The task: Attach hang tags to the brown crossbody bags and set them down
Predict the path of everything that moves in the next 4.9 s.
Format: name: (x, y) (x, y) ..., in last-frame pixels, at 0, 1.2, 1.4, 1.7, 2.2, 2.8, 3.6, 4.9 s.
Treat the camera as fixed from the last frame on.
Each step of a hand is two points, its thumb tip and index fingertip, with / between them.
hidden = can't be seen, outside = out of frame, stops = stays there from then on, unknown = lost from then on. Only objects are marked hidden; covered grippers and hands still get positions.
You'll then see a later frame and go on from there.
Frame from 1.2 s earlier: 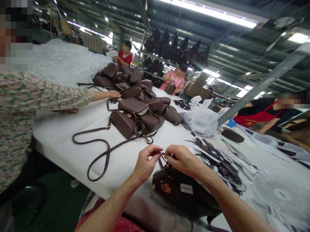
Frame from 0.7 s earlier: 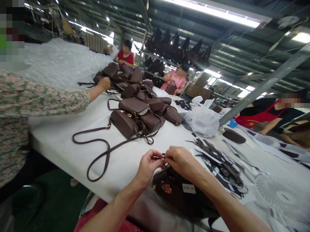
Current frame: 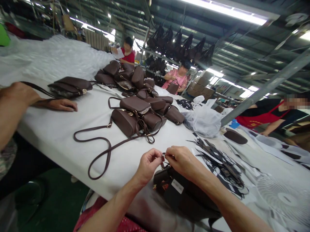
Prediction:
brown crossbody bag: (185, 192) (182, 189) (180, 187) (181, 188) (185, 191) (192, 198) (201, 188) (209, 175)
black hang tag: (174, 193) (165, 151) (161, 146) (155, 155) (156, 152) (156, 162) (147, 167) (147, 167)
left hand: (164, 159)/(161, 160) (153, 151)/(158, 151) (150, 150)/(155, 150) (151, 150)/(155, 149) unknown
right hand: (168, 157)/(166, 162) (167, 150)/(166, 156) (168, 150)/(166, 154) (164, 153)/(160, 155) (165, 152)/(161, 153) (161, 162)/(159, 162) (208, 164)/(196, 151) (249, 179)/(232, 167)

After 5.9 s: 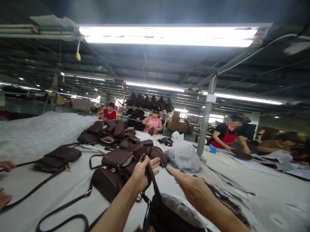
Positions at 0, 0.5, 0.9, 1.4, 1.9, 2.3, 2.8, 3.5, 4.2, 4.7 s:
brown crossbody bag: (175, 218) (176, 231) (175, 231) outside (185, 227) (188, 224) (187, 226) outside outside (170, 226)
white paper strip: hidden hidden hidden hidden hidden (209, 231) outside (203, 229) (183, 223) (178, 215)
left hand: (149, 154)/(151, 162) (148, 148)/(145, 158) (181, 190)/(178, 168) (176, 188)/(176, 184) (170, 179)/(160, 184) (171, 178)/(165, 181) (171, 173)/(163, 178) (171, 179)/(163, 184) (167, 202)/(172, 176) (175, 191)/(174, 180)

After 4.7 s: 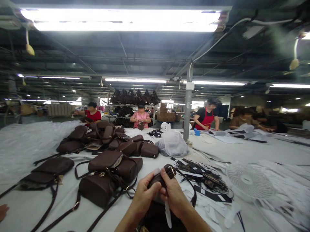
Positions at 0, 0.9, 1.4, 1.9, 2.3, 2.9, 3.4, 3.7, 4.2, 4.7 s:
brown crossbody bag: (160, 218) (165, 217) (164, 218) (165, 217) (165, 219) (165, 216) (164, 221) stops
white paper strip: (166, 205) (176, 173) (182, 173) (158, 168) (162, 176) (163, 178) (162, 180) stops
left hand: (161, 183)/(161, 171) (159, 178)/(165, 182) (161, 178)/(163, 186) (156, 172)/(159, 179) (158, 175)/(158, 184) (159, 178)/(167, 179) (159, 179)/(166, 180) (158, 179)/(163, 186) (159, 178)/(166, 179) (159, 180)/(164, 187)
right hand: (162, 169)/(161, 180) (165, 179)/(166, 186) (165, 176)/(164, 182) (161, 178)/(160, 171) (160, 174)/(163, 182) (160, 175)/(164, 183) (160, 176)/(163, 183) (160, 174)/(163, 181) (161, 174)/(161, 173) (162, 178)/(166, 179)

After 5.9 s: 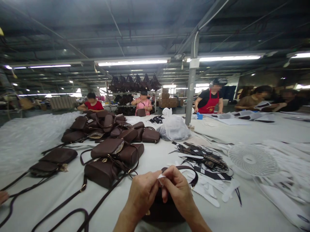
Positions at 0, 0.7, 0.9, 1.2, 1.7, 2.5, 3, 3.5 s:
white paper strip: (161, 177) (160, 176) (160, 176) (162, 175) (161, 178) (158, 179) (156, 174) (150, 153)
left hand: (159, 179)/(164, 178) (157, 177)/(160, 188) (157, 176)/(160, 185) (159, 179)/(166, 177) (158, 181)/(164, 177) (155, 184)/(160, 186) (154, 170)/(153, 181) (152, 156)/(154, 163)
right hand: (160, 176)/(164, 180) (160, 173)/(158, 173) (160, 172)/(157, 174) (161, 173)/(161, 176) (161, 175)/(162, 179) (158, 179)/(161, 180) (157, 166)/(157, 172) (149, 143)/(149, 148)

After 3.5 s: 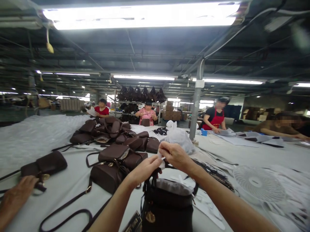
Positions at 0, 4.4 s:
brown crossbody bag: (168, 208) (174, 201)
right hand: (161, 150)/(160, 154) (187, 202)/(179, 200)

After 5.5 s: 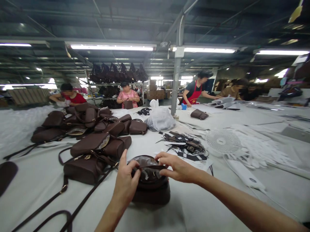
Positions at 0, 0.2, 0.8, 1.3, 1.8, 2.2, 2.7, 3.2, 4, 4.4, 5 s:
brown crossbody bag: (150, 182) (150, 182) (152, 188) (153, 184) (151, 186) (150, 187) (156, 191) (158, 189) (163, 189) (174, 198) (164, 191)
left hand: (136, 168)/(139, 168) (137, 170)/(140, 171) (143, 172)/(141, 172) (165, 186)/(170, 183) (165, 183)/(167, 188) (162, 184)/(166, 190) (154, 175)/(158, 182) (167, 185)/(168, 184) (165, 175)/(166, 185) (164, 179)/(165, 189) (148, 193)/(153, 180)
right hand: (161, 172)/(161, 172) (160, 168)/(159, 169) (162, 196)/(158, 159) (172, 186)/(168, 178) (175, 191)/(172, 183) (161, 187)/(161, 184) (163, 188)/(166, 187) (171, 188)/(175, 189) (173, 190)/(176, 189) (185, 188)/(190, 187) (184, 170)/(180, 161)

